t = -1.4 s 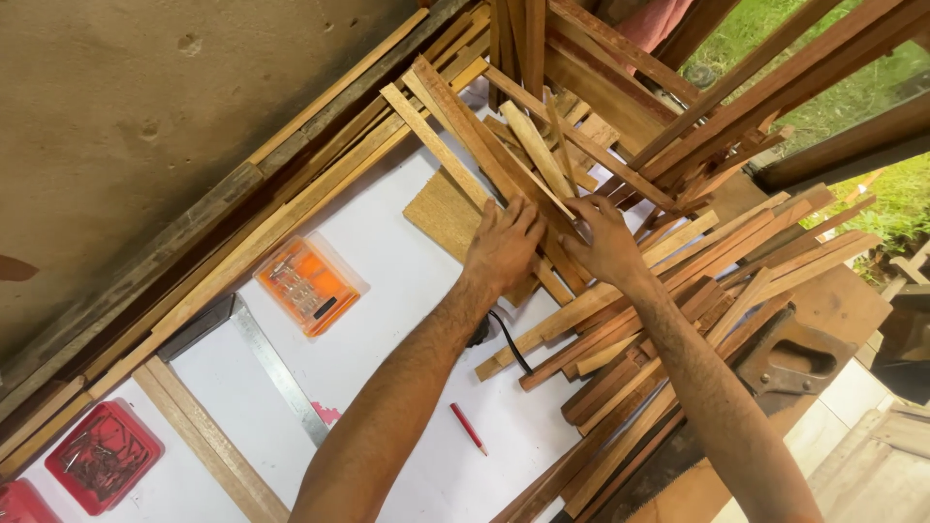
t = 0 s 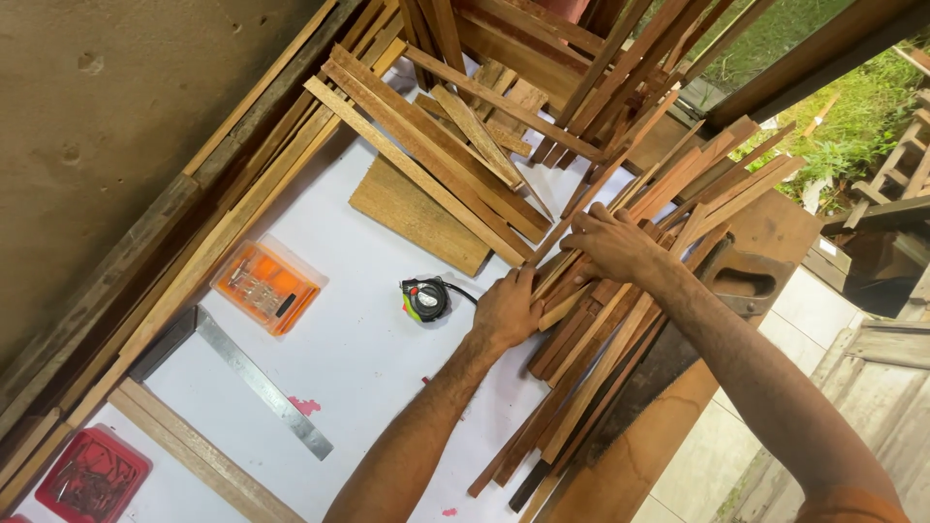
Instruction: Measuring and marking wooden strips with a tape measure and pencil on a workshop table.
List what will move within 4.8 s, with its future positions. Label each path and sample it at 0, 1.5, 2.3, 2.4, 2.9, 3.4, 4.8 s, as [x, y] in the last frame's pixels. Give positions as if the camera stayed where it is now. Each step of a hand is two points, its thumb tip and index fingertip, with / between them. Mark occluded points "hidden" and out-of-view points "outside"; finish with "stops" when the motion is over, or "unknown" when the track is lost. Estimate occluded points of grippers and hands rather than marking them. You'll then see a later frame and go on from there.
black and yellow-green tape measure: [426, 299] [426, 299] [426, 299] [426, 299] [444, 312] [407, 348] [338, 409]
thin brown wooden strip: [432, 157] [432, 157] [432, 157] [432, 157] [414, 164] [372, 180] outside
bunch of long wooden strips: [603, 240] [554, 232] [577, 274] [570, 279] stops
left hand: [543, 305]/[531, 273] [486, 270]/[482, 241] [505, 318]/[499, 297] [495, 306]/[488, 288] [461, 306]/[457, 281] [437, 315]/[429, 291] outside
right hand: [581, 284]/[563, 246] [536, 256]/[518, 226] [526, 267]/[532, 257] [514, 241]/[522, 230] [485, 234]/[495, 215] [471, 245]/[479, 233] [389, 379]/[376, 340]

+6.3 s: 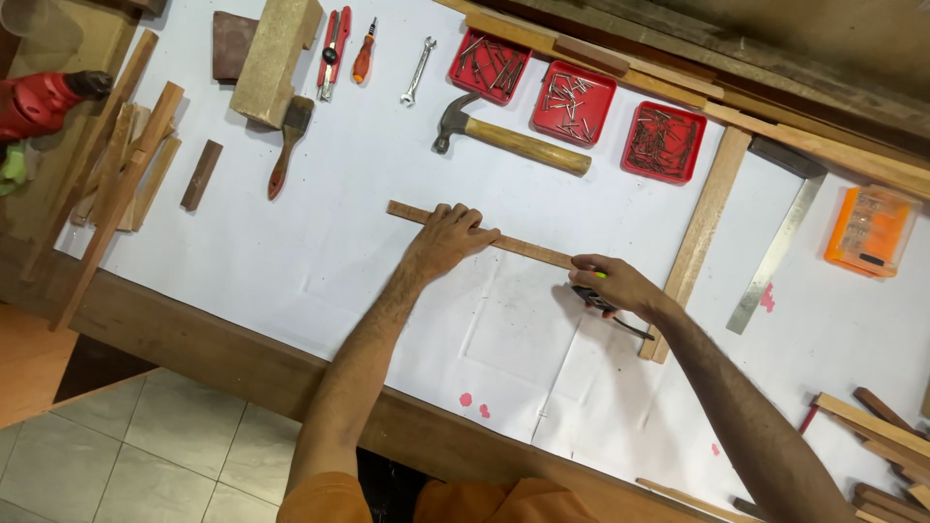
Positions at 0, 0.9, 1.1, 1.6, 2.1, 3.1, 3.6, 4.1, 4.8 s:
black and yellow-green tape measure: [593, 289] [497, 260] [529, 261] [568, 240] [547, 234] [623, 267] [656, 284] [651, 287] [639, 292]
thin brown wooden strip: [491, 238] [507, 247] [507, 247] [511, 249] [504, 245] [511, 252] stops
left hand: [480, 245]/[495, 236] [486, 261]/[482, 250] [466, 251]/[462, 244] [414, 208]/[400, 199] [475, 241]/[478, 218] [485, 248]/[484, 235] [486, 249]/[484, 233] [486, 245]/[483, 231] [479, 243]/[489, 227]
right hand: [572, 273]/[573, 265] [480, 274]/[489, 247] [511, 272]/[513, 257] [547, 249]/[557, 244] [527, 243]/[538, 242] [608, 277]/[611, 267] [643, 289]/[647, 290] [640, 283]/[649, 282] [629, 292]/[639, 288]

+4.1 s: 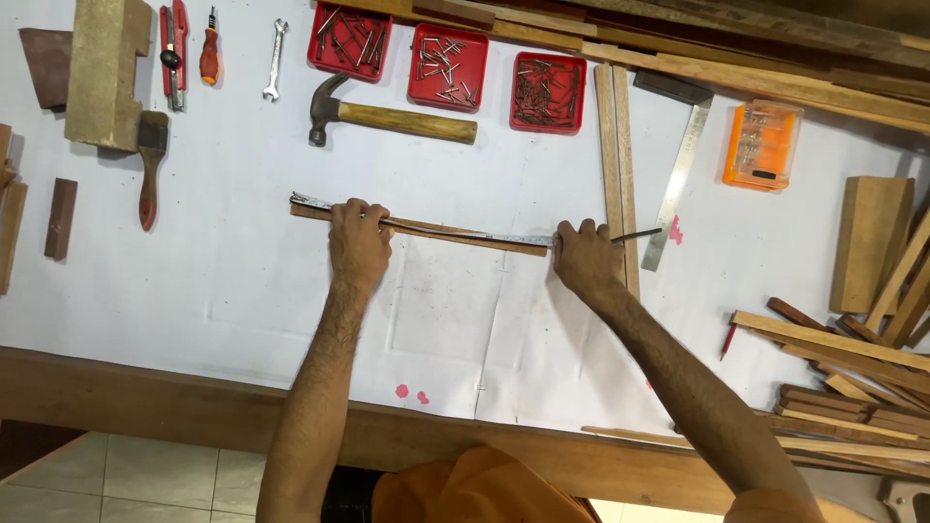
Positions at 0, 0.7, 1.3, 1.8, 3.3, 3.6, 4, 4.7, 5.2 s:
black and yellow-green tape measure: [564, 243] [553, 250] [557, 251] [559, 254] [664, 298] [643, 273] [614, 258] [553, 256] [502, 230]
thin brown wooden strip: [418, 232] [417, 235] [418, 233] [419, 234] [450, 240] [450, 240] [450, 240] [418, 230] [374, 221]
left hand: [391, 232]/[384, 217] [383, 232]/[390, 213] [382, 232]/[389, 219] [381, 232]/[388, 217] [623, 342]/[611, 298] [602, 289]/[612, 241] [575, 285]/[582, 229] [455, 266]/[465, 237] [404, 243]/[418, 233]
right hand: [555, 239]/[565, 236] [546, 250]/[556, 244] [551, 252]/[560, 247] [551, 255]/[561, 250] [655, 294]/[650, 281] [626, 267]/[635, 234] [597, 257]/[605, 223] [518, 273]/[525, 261] [475, 255]/[486, 250]

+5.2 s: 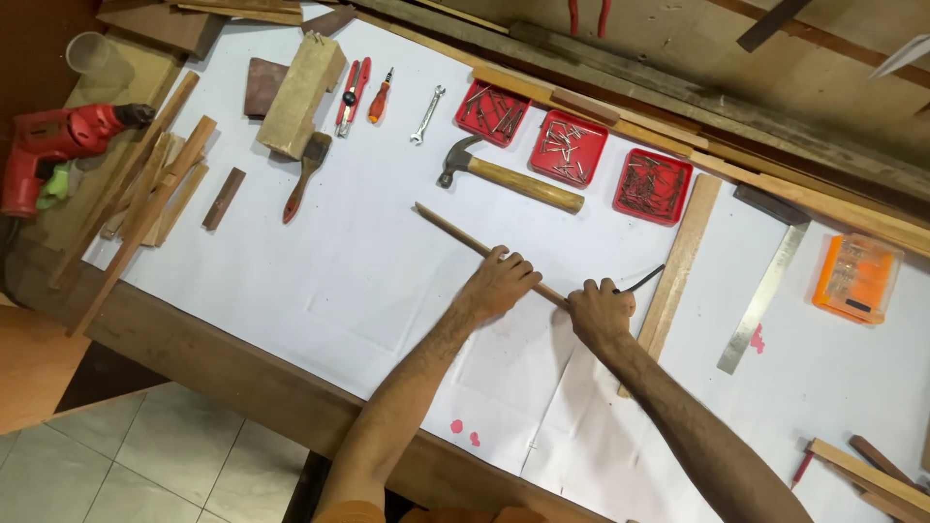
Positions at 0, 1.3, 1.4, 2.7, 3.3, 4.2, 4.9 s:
black and yellow-green tape measure: [604, 298] [562, 292] [579, 303] [711, 357] hidden hidden hidden
thin brown wooden strip: [501, 260] [538, 235] [555, 255] [702, 321] [708, 318] [706, 318] [700, 313]
left hand: [522, 285]/[536, 280] [532, 262]/[537, 263] [547, 273]/[552, 273] [672, 354]/[681, 315] [674, 345]/[689, 299] [670, 350]/[692, 281] [658, 345]/[690, 269]
right hand: [574, 313]/[584, 312] [536, 291]/[539, 299] [551, 296]/[552, 308] [688, 347]/[689, 350] [692, 346]/[724, 310] [689, 348]/[716, 307] [682, 345]/[708, 305]

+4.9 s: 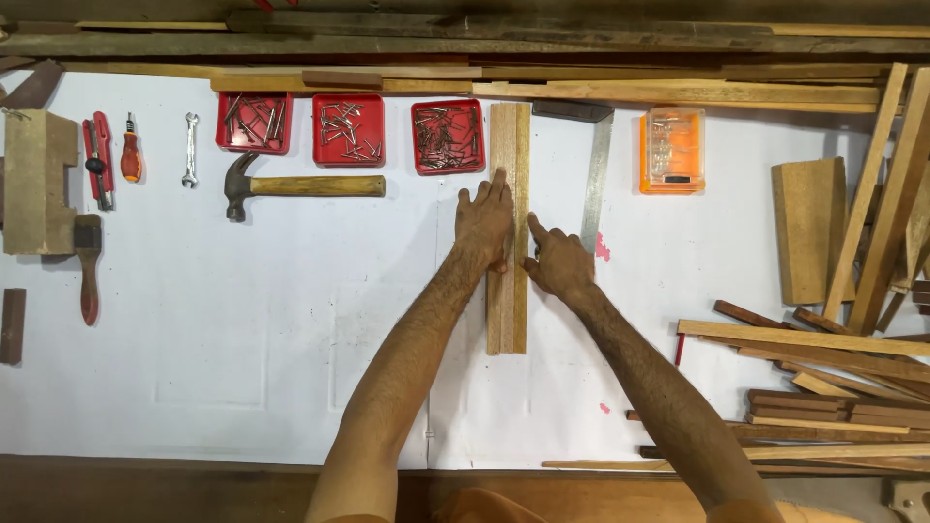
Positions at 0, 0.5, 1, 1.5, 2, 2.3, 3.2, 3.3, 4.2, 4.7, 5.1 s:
black and yellow-green tape measure: hidden hidden [587, 276] [577, 267] [547, 248] [547, 249] [445, 289] [398, 299] [199, 268] [206, 284] [206, 284]
left hand: [497, 276]/[501, 187] [499, 274]/[511, 211] [519, 373]/[527, 306] [524, 363]/[530, 311] [519, 272]/[503, 204] [517, 276]/[502, 204] [453, 314]/[439, 260] [409, 321]/[395, 266] [201, 271]/[191, 249] [205, 249]/[193, 218] [336, 241]/[332, 205]
right hand: [523, 264]/[534, 214] [526, 261]/[536, 215] [522, 265]/[517, 237] [524, 269]/[517, 242] [526, 263]/[539, 204] [526, 263]/[539, 205] [438, 303]/[429, 271] [390, 303]/[384, 276] [219, 298]/[203, 247] [226, 267]/[214, 200] [368, 240]/[364, 175]

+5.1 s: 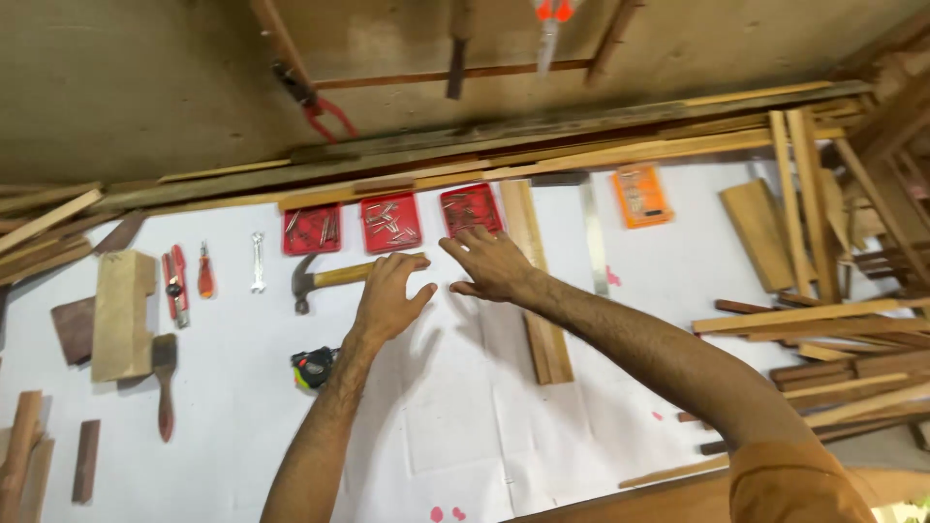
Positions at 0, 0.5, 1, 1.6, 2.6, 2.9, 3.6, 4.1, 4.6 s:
narrow pale wooden strip: [790, 203] [790, 203] [790, 203] [795, 211] [784, 218] [783, 213] [803, 220] stops
tan wooden strip: [809, 203] [809, 203] [809, 203] [807, 219] [809, 221] stops
golden-brown wooden strip: [822, 202] [822, 202] [822, 202] [822, 202] [822, 202] [822, 202] [822, 202] [814, 227] [813, 221]
left hand: [434, 290]/[426, 265] [618, 260]/[617, 241] [741, 245]/[741, 230] [785, 228]/[789, 217] [761, 224]/[773, 220] [756, 222]/[776, 218] [774, 219]/[801, 216] [769, 218]/[784, 211] [777, 224]/[799, 212]
right hand: [453, 289]/[445, 240] [636, 269]/[635, 228] [761, 241]/[762, 212] [806, 218]/[815, 207] [798, 212]/[805, 206] [799, 220]/[797, 212] [800, 218]/[807, 216] [807, 216]/[811, 208] [808, 216]/[811, 208]

